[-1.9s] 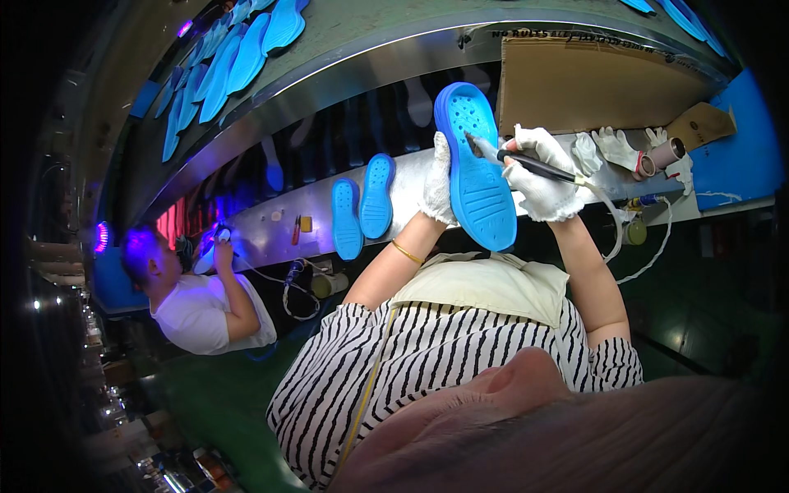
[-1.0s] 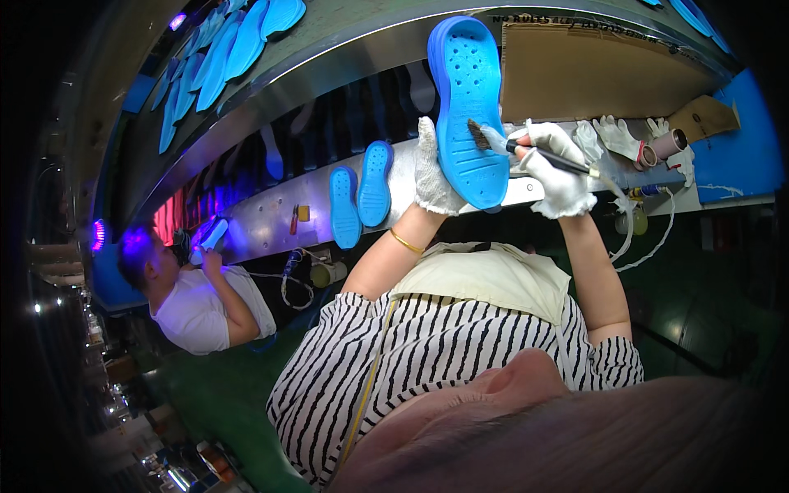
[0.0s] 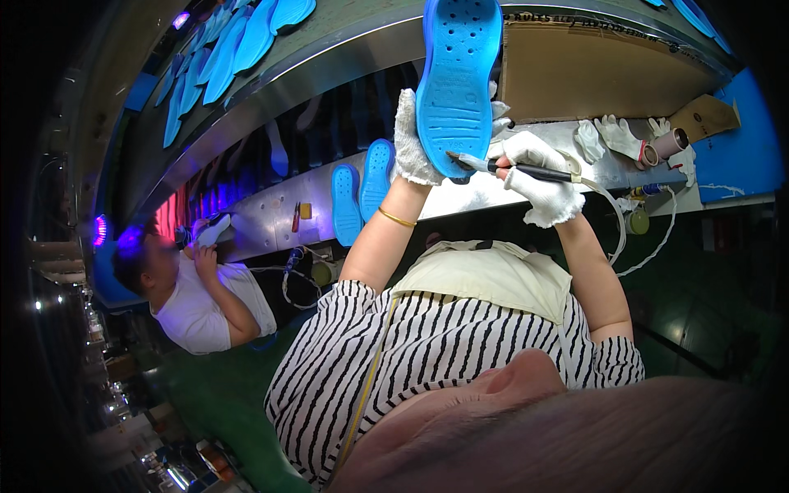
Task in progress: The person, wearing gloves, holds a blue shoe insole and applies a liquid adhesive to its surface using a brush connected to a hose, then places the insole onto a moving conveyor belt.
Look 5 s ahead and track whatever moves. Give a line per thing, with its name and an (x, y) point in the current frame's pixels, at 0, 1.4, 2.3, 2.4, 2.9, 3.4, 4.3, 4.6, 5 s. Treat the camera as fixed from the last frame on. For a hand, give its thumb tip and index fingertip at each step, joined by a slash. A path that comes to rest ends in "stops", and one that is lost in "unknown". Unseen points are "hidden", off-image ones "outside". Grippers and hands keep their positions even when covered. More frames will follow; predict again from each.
glue brush with hose: (518, 169) (531, 164) (551, 138) (548, 138) (516, 150) (581, 142) (562, 137) (569, 138) (560, 147)
blue shoe sole: (457, 84) (502, 139) (485, 129) (483, 123) (479, 108) outside outside stops
blue shoe sole: (226, 62) (226, 62) (226, 62) (226, 62) (226, 62) (226, 62) (243, 48) (236, 56) (215, 68)
blue shoe sole: hidden hidden hidden hidden (221, 43) (221, 43) (221, 43) (217, 54) (195, 81)
blue shoe sole: (194, 81) (194, 81) (194, 81) (194, 81) (194, 81) (194, 81) (194, 81) (194, 81) (171, 117)
blue shoe sole: (174, 112) (174, 112) (174, 112) (174, 112) (174, 112) (174, 112) (174, 112) (174, 112) (157, 141)
left hand: (401, 88)/(472, 74) (492, 103)/(508, 129) (444, 111)/(491, 120) (440, 110)/(488, 114) (429, 106)/(491, 101) outside (244, 50)/(237, 60) (247, 53)/(240, 55) (224, 65)/(221, 58)
right hand: (503, 177)/(503, 166) (519, 176)/(516, 167) (534, 143)/(541, 136) (544, 150)/(547, 142) (504, 145)/(510, 134) (575, 144)/(582, 131) (554, 138)/(561, 128) (558, 139)/(563, 128) (553, 146)/(559, 133)

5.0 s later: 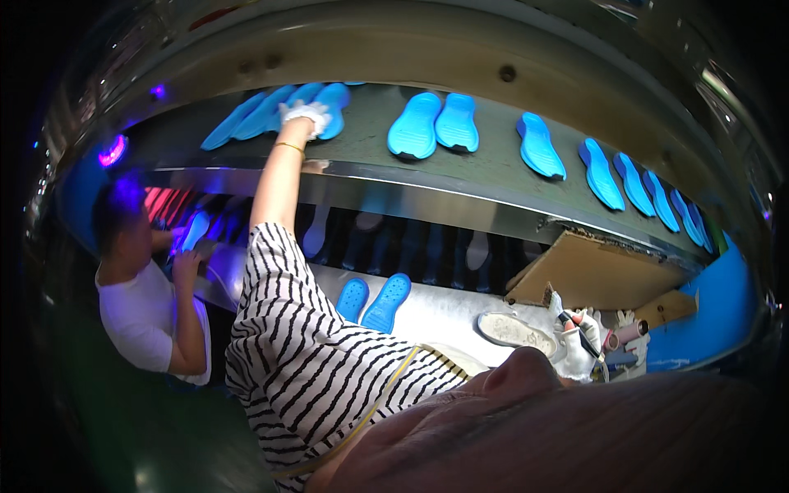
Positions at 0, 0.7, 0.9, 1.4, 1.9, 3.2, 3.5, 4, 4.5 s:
glue brush with hose: (572, 325) (571, 337) (570, 329) (579, 324) (541, 322) (526, 372) (535, 366) (530, 357) (533, 345)
blue shoe sole: (457, 123) (399, 109) (409, 121) (459, 263) (483, 335) (501, 345) (501, 340) (505, 287) (507, 281)
blue shoe sole: (415, 126) (356, 113) stops
left hand: (333, 113)/(330, 103) (404, 139)/(403, 127) (420, 132)/(420, 126) (385, 137)/(399, 181) (453, 274)/(497, 289) (482, 282)/(509, 297) (481, 309)/(493, 313) (451, 275)/(522, 273) (458, 277)/(524, 263)
right hand: (568, 324)/(574, 316) (565, 334)/(571, 328) (564, 332)/(571, 324) (571, 323)/(577, 313) (531, 324)/(538, 313) (511, 373)/(520, 364) (518, 367)/(519, 359) (520, 354)/(522, 352) (520, 349)/(527, 340)

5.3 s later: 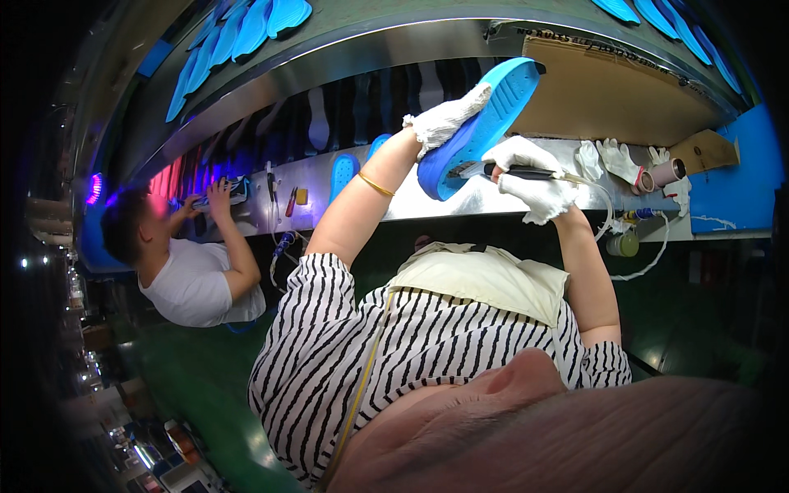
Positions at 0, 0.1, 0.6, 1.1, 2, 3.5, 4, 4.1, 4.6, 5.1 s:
glue brush with hose: (512, 173) (514, 181) (549, 164) (550, 151) (497, 201) (510, 197) (506, 191) (502, 191) (534, 188) (506, 204)
blue shoe sole: (481, 128) (479, 129) (443, 85) (469, 156) (461, 132) (471, 90) (503, 117) (503, 127) (510, 157) (500, 114)
left hand: (489, 90)/(494, 104) (489, 93)/(495, 106) (399, 68)/(450, 74) (446, 132)/(483, 131) (418, 109)/(472, 105) (414, 83)/(488, 81) (466, 81)/(498, 104) (474, 88)/(499, 114) (500, 112)/(511, 137) (458, 89)/(515, 107)
right hand: (499, 187)/(496, 176) (499, 191)/(496, 180) (527, 175)/(532, 165) (531, 151)/(538, 137) (490, 200)/(487, 179) (498, 203)/(499, 195) (493, 196)/(496, 188) (490, 202)/(491, 190) (524, 202)/(519, 190) (498, 204)/(501, 195)

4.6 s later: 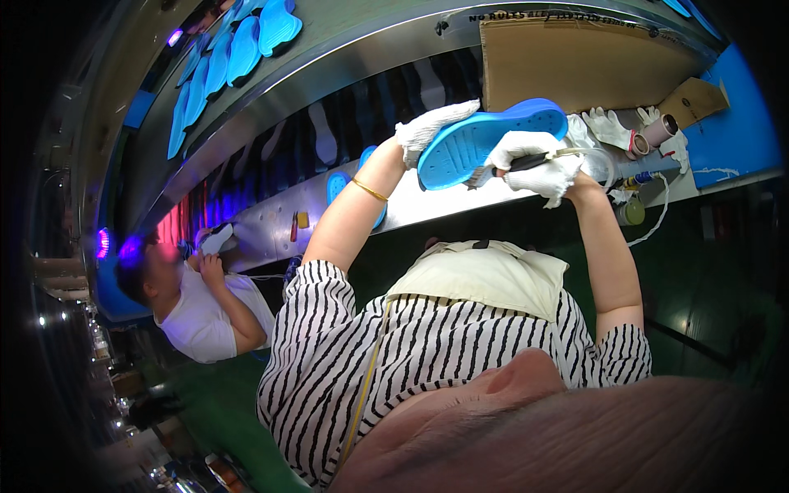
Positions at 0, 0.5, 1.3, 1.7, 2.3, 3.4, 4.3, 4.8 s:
glue brush with hose: (518, 165) (490, 185) (563, 82) (538, 112) (560, 123) (545, 120) (456, 145) (472, 191)
blue shoe sole: (491, 141) (474, 102) (478, 129) (469, 116) outside hidden hidden hidden
blue shoe sole: (279, 27) (279, 27) (279, 27) (279, 27) (279, 27) (365, 167) (427, 169) (423, 196)
left hand: (471, 99)/(489, 122) (429, 85)/(487, 92) (432, 108)/(491, 119) (427, 102)/(473, 110) outside (310, 73)/(350, 80) (370, 133)/(428, 115) (374, 146)/(431, 138)
right hand: (511, 181)/(503, 170) (484, 187)/(483, 177) (544, 83)/(546, 74) (528, 119)/(530, 108) (549, 125)/(553, 116) (528, 120)/(533, 106) (445, 151)/(445, 136) (465, 195)/(466, 183)

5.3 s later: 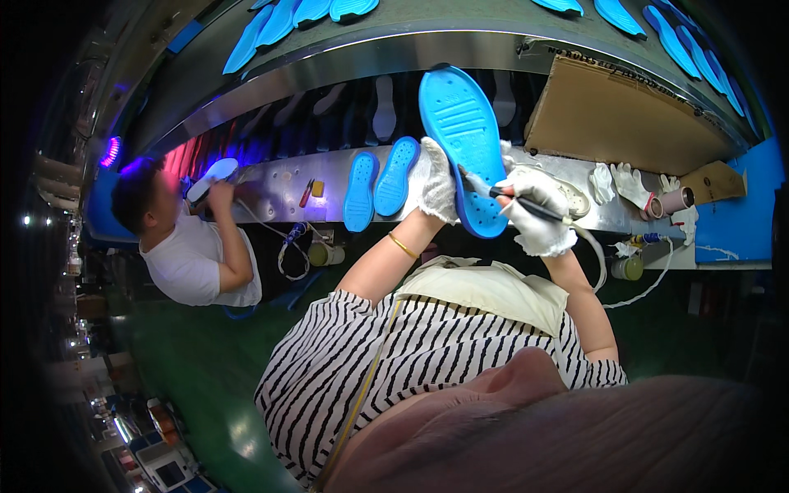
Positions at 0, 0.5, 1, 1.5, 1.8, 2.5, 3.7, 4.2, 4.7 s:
glue brush with hose: (513, 198) (521, 205) (537, 199) (538, 193) (547, 179) (569, 151) (556, 164) (517, 194) (530, 201)
blue shoe sole: (466, 150) (439, 120) (507, 122) (508, 130) (508, 134) (504, 161) (513, 119) (486, 90) (497, 90)
left hand: (416, 138)/(492, 137) (374, 128)/(471, 91) (478, 108)/(519, 109) unknown
right hand: (501, 204)/(506, 194) (510, 208)/(515, 199) (523, 210)/(523, 199) (522, 198)/(522, 190) (535, 191)/(537, 181) (552, 146)/(561, 136) (538, 167)/(543, 156) (506, 195)/(508, 185) (514, 206)/(515, 195)

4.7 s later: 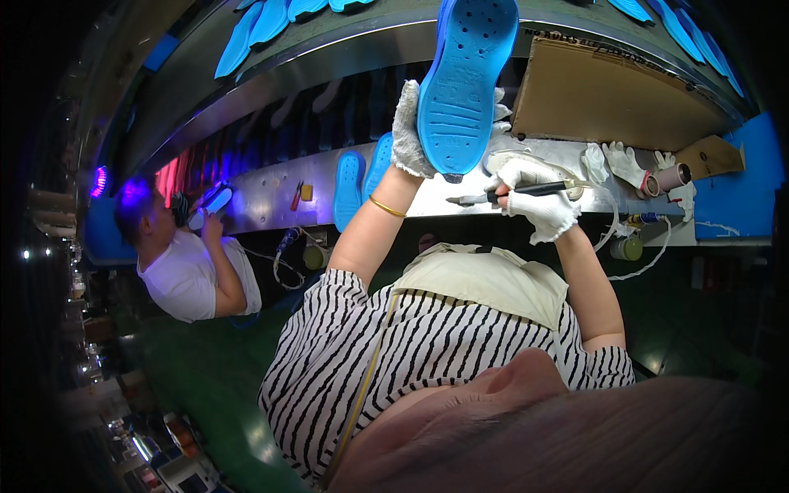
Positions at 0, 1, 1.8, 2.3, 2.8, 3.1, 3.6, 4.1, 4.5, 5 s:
glue brush with hose: (515, 192) (556, 172) (572, 150) (538, 150) (607, 157) (597, 161) (585, 141) (525, 144) (509, 152) (490, 177)
blue shoe sole: (465, 81) (526, 142) (523, 129) (531, 112) outside outside stops
blue shoe sole: outside outside outside outside outside outside (345, 35) (452, 181) (479, 172) (452, 172)
left hand: (403, 78)/(479, 75) (502, 93)/(515, 124) (472, 96)/(515, 112) (456, 92)/(518, 100) outside outside (201, 40)/(244, 30) (398, 111)/(467, 116) (424, 113)/(477, 110) (400, 110)/(467, 113)
right hand: (499, 198)/(499, 187) (534, 182)/(533, 171) (559, 154)/(560, 148) (521, 147)/(530, 137) (600, 155)/(610, 145) (582, 157)/(594, 148) (570, 140)/(579, 127) (516, 148)/(521, 132) (494, 149)/(499, 132) (483, 185)/(485, 170)

